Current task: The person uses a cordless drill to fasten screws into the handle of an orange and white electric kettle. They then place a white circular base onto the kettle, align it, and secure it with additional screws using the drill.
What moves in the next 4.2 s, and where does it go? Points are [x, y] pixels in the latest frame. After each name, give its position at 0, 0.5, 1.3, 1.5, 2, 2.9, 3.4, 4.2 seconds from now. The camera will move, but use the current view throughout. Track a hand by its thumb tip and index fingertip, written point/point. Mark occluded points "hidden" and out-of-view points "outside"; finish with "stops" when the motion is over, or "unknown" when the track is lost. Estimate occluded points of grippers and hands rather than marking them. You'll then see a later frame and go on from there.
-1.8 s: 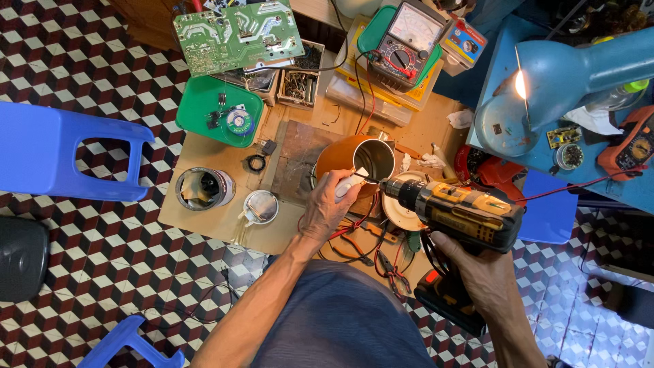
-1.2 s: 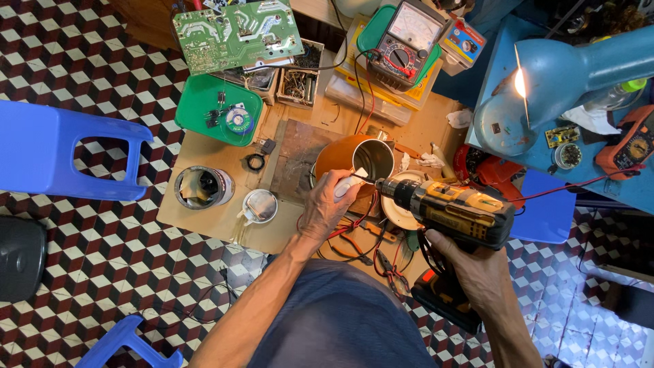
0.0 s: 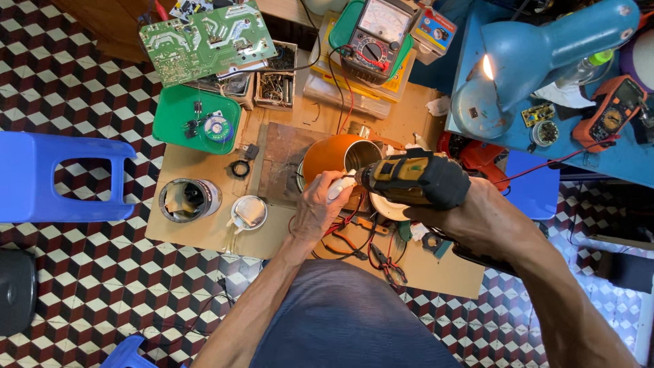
orange and white electric kettle: [339, 165] [339, 164] [337, 162] [337, 162] [332, 160] [273, 163] [276, 167] [329, 154]
yellow and black cordless drill: [417, 181] [413, 178] [407, 171] [401, 180] [457, 185] [385, 194] [378, 182] [464, 225]
left hand: [350, 189]/[341, 175] [352, 188]/[340, 177] [352, 187]/[339, 178] [351, 188]/[338, 177] [321, 168]/[313, 161] [258, 180]/[245, 175] [260, 182]/[247, 177] [333, 173]/[318, 161]
right hand: [412, 214]/[412, 190] [401, 211]/[399, 189] [400, 203]/[402, 184] [394, 206]/[389, 166] [436, 211]/[433, 181] [369, 210]/[371, 206] [363, 198]/[365, 198] [439, 245]/[435, 225]

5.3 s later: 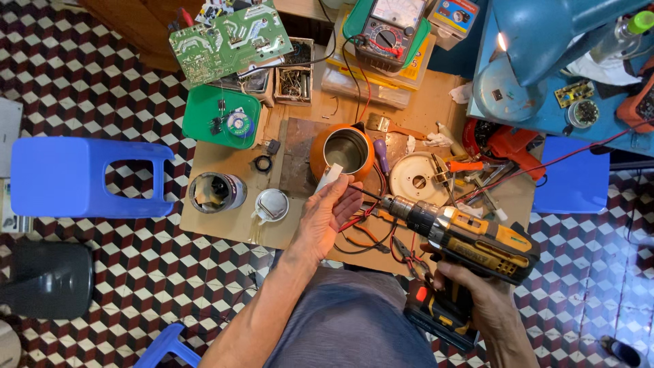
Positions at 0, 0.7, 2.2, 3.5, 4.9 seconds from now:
orange and white electric kettle: [342, 158] [360, 157] [366, 160] stops
yellow and black cordless drill: [475, 243] [445, 322] [425, 274] [415, 247] [432, 296]
left hand: [340, 181]/[349, 180] [344, 201]/[351, 205] [360, 196]/[370, 188] [365, 190]/[373, 188] [364, 188]/[372, 190]
right hand: [446, 266]/[445, 248] [407, 328]/[410, 313] [394, 292]/[405, 276] [389, 266]/[407, 250] [396, 308]/[406, 293]

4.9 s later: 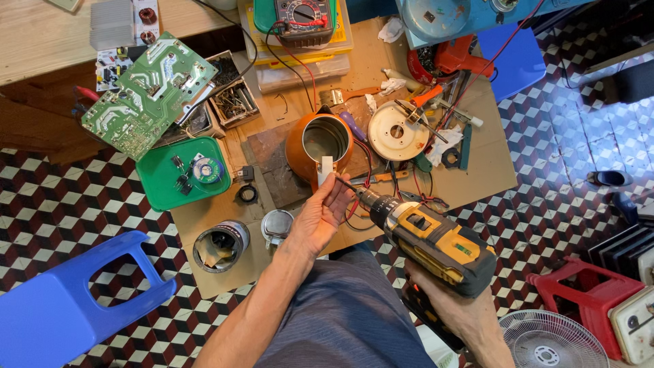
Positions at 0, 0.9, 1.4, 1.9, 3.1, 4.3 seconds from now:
orange and white electric kettle: [320, 149] [324, 146] [323, 149] [325, 149] [326, 149] [269, 175]
yellow and black cordless drill: [437, 243] [428, 233] [420, 225] [414, 222] [387, 190] [478, 205]
left hand: [328, 179]/[336, 176] [337, 178]/[347, 174] [337, 178]/[347, 174] [339, 179]/[347, 175] [344, 198]/[329, 190] [269, 177]/[272, 176]
right hand: [413, 272]/[414, 253] [407, 261]/[411, 242] [404, 258]/[406, 240] [397, 253]/[399, 234] [391, 218]/[399, 186] [466, 219]/[458, 210]

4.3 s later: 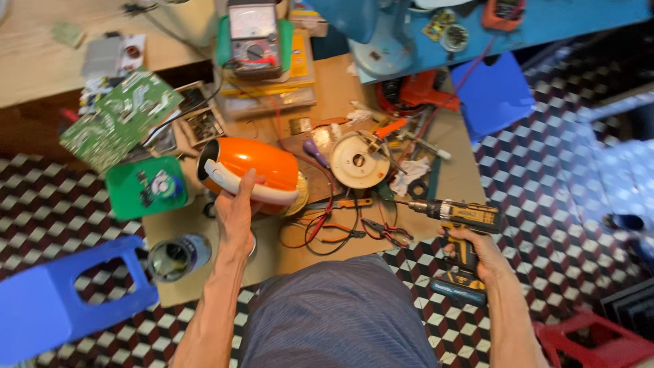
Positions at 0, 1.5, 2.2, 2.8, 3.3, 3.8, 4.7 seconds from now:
orange and white electric kettle: [251, 174] [251, 203] [250, 203] [250, 201] [243, 202] [244, 201] [238, 202]
yellow and black cordless drill: [465, 219] [358, 177] [355, 174] [333, 188] [308, 176] [262, 168] [228, 162]
left hand: [249, 174]/[256, 176] [219, 203]/[225, 199] [219, 201]/[226, 199] [222, 196]/[229, 195] [262, 189]/[259, 188] [256, 188]/[253, 185] [253, 184]/[250, 182]
right hand: [451, 231]/[445, 223] [367, 209]/[368, 198] [367, 209]/[369, 199] [362, 216]/[345, 176] [346, 199]/[347, 181] [304, 196]/[299, 171] [294, 176]/[266, 157]

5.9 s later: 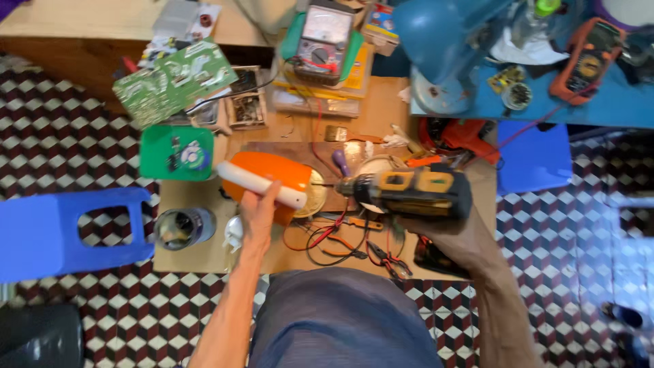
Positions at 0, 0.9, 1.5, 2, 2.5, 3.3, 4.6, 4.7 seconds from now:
orange and white electric kettle: [266, 182] [265, 197] [261, 198] [230, 200] [242, 222] [267, 203] [287, 198] [290, 202]
yellow and black cordless drill: [411, 193] [485, 259] [498, 247] stops
left hand: [275, 184]/[271, 177] [270, 222]/[272, 214] [296, 247]/[285, 234] [274, 253]/[259, 239] [278, 275]/[264, 261] [296, 243]/[285, 234] [299, 217]/[300, 220] [296, 217]/[297, 223]
right hand: [400, 220]/[405, 188] [473, 243]/[458, 241] [411, 241]/[409, 247] [329, 213]/[333, 219] [323, 193]/[324, 200] [339, 182]/[340, 183] [327, 155]/[327, 149] [331, 165]/[332, 163]

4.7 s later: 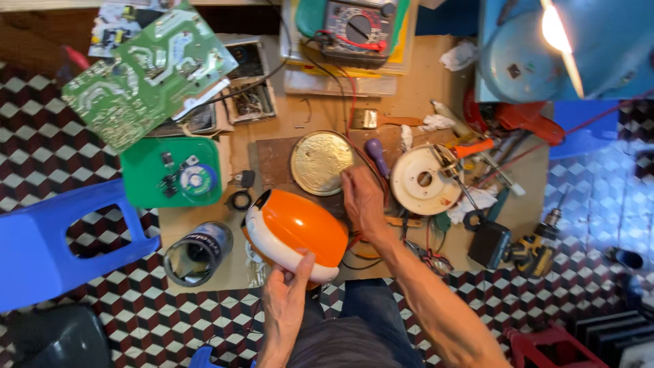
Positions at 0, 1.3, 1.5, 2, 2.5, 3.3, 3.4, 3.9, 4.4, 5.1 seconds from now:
orange and white electric kettle: [298, 233] [298, 249] [290, 247] [288, 247] [332, 243] [356, 213] [353, 219] [328, 239] [348, 259] [343, 262]
white circular kettle base: [424, 180] [424, 180] [424, 180] [424, 180] [425, 189] [448, 205] [448, 199] [393, 183] [389, 180] [425, 187]
metal motor rotor with shaft: [450, 167] [449, 180] [411, 156] [374, 122] [382, 129] stops
left hand: [307, 259]/[306, 254] [284, 260]/[290, 250] [277, 258]/[286, 250] [273, 257]/[285, 250] [269, 244]/[285, 242] [295, 224]/[320, 216] [296, 227]/[321, 216] [291, 250]/[315, 234] [357, 252]/[356, 235] [396, 240]/[402, 230]
right hand: [345, 180]/[346, 177] [434, 186]/[454, 167] [409, 167]/[420, 152] [394, 141]/[404, 121] [448, 209]/[451, 211] [447, 237]/[454, 226] [437, 229]/[442, 219] [389, 212]/[390, 202] [388, 210]/[391, 201] [416, 221]/[420, 209]

